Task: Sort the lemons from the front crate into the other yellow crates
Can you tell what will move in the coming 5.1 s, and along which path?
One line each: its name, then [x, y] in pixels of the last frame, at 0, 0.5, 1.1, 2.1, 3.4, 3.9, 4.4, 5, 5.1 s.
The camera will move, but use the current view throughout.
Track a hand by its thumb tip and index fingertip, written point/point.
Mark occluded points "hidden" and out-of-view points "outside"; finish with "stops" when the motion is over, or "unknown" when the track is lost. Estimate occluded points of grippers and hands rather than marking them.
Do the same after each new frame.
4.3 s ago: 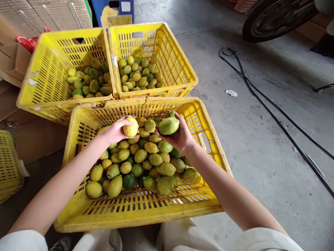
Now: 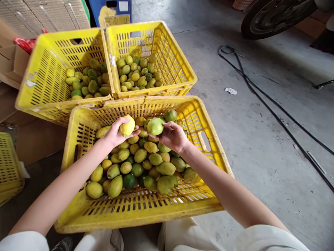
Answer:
yellow lemon: [127, 125] [123, 129] [131, 129] [136, 139] [131, 135] [131, 124] [127, 117] [127, 126] [126, 123]
large green lemon: [156, 126] [160, 131] [160, 130] hidden [155, 134] [162, 127] [159, 125] [154, 133] [157, 126]
left hand: [131, 119]/[131, 119] [120, 120]/[126, 120] [130, 121]/[138, 123] [140, 134]/[140, 133] [137, 126]/[135, 126] [129, 115]/[133, 117] [122, 112]/[129, 110] [125, 120]/[130, 119] [122, 118]/[128, 115]

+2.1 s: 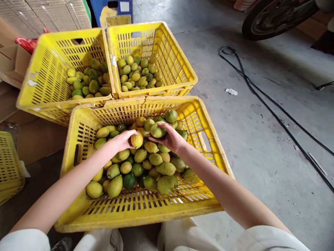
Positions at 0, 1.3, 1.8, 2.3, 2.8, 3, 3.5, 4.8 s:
yellow lemon: [137, 139] [131, 135] [131, 124] [128, 117] [128, 126] [126, 123] [127, 131] [106, 4]
large green lemon: hidden [155, 134] [163, 127] [160, 125] [155, 133] [157, 126] [157, 129] hidden
left hand: [140, 134]/[141, 133] [138, 126]/[135, 126] [130, 115]/[134, 117] [122, 112]/[130, 110] [125, 120]/[130, 119] [123, 117]/[128, 115] [130, 123]/[130, 124] [135, 19]/[130, 5]

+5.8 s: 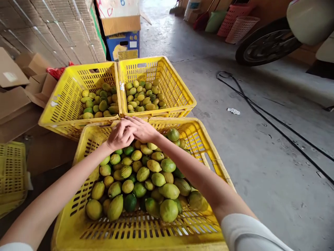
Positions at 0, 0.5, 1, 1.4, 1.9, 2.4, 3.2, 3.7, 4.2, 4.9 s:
left hand: [133, 133]/[135, 132] [130, 158]/[134, 148] [137, 145]/[134, 137] [126, 135]/[132, 131] [128, 137]/[133, 133] [127, 135]/[129, 134] [125, 135]/[135, 132] [130, 136]/[133, 134] [129, 137]/[132, 137] [132, 138]/[136, 135]
right hand: [128, 134]/[120, 128] [153, 153]/[145, 145] [143, 143]/[147, 136] [145, 134]/[145, 133] [142, 137]/[144, 131] [146, 140]/[151, 137] [149, 141]/[155, 137] [145, 148]/[150, 141] [146, 147]/[153, 138] [142, 148]/[147, 136]

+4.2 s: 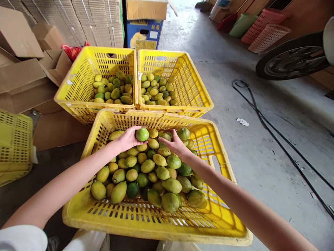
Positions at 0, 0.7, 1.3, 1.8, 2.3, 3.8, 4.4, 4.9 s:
left hand: [142, 128]/[145, 128] [144, 129]/[149, 127] [141, 128]/[146, 127] [146, 132]/[147, 131] [144, 129]/[147, 129] [147, 131]/[146, 130] [148, 134]/[149, 131] [148, 136]/[148, 131]
right hand: [157, 140]/[164, 132] [157, 139]/[161, 130] [160, 136]/[160, 128] [159, 135]/[164, 130] [163, 133]/[163, 129] [158, 131]/[160, 131] [161, 130]/[160, 131] [159, 132]/[157, 132]

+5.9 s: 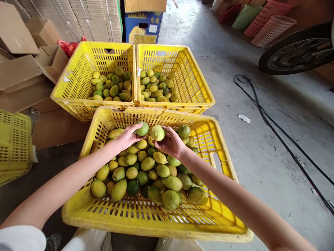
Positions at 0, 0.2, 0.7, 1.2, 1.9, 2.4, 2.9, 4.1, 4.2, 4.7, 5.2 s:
pale yellow-green lemon: [157, 133] [157, 134] [165, 132] [164, 132] [159, 131] [157, 135] [160, 137] [160, 131] [160, 132] [161, 129] [161, 133]
left hand: [142, 125]/[143, 125] [140, 126]/[140, 127] [136, 122]/[139, 121] [137, 123]/[140, 122] [138, 126]/[141, 122] [139, 123]/[142, 123] [143, 124]/[141, 125] [136, 123]/[143, 120] [141, 124]/[144, 121] stops
right hand: [160, 127]/[155, 130] [160, 128]/[155, 130] [162, 125]/[162, 126] [165, 126]/[165, 125] [157, 126]/[157, 125] [159, 129]/[157, 128] [154, 129]/[157, 129] [164, 126]/[162, 123] [160, 125]/[160, 125] [165, 124]/[162, 118] [155, 128]/[159, 125]

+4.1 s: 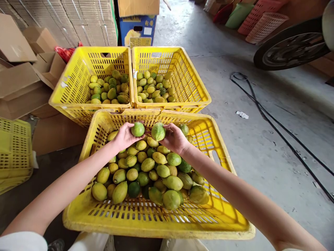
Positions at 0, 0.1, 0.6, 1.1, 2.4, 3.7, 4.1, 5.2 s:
small round green lemon: [138, 129] [140, 130] [140, 131] [138, 131] [134, 139] hidden hidden hidden
left hand: [134, 124]/[141, 122] [139, 125]/[142, 123] [138, 126]/[142, 123] [138, 125]/[140, 123] [141, 133]/[137, 130] [142, 87]/[162, 92] [128, 150]/[131, 139] unknown
right hand: [162, 126]/[159, 124] [158, 126]/[157, 125] [162, 125]/[159, 118] [153, 129]/[156, 126] [153, 128]/[153, 128] [158, 131]/[157, 133] [154, 134]/[146, 132] [156, 141]/[154, 131]

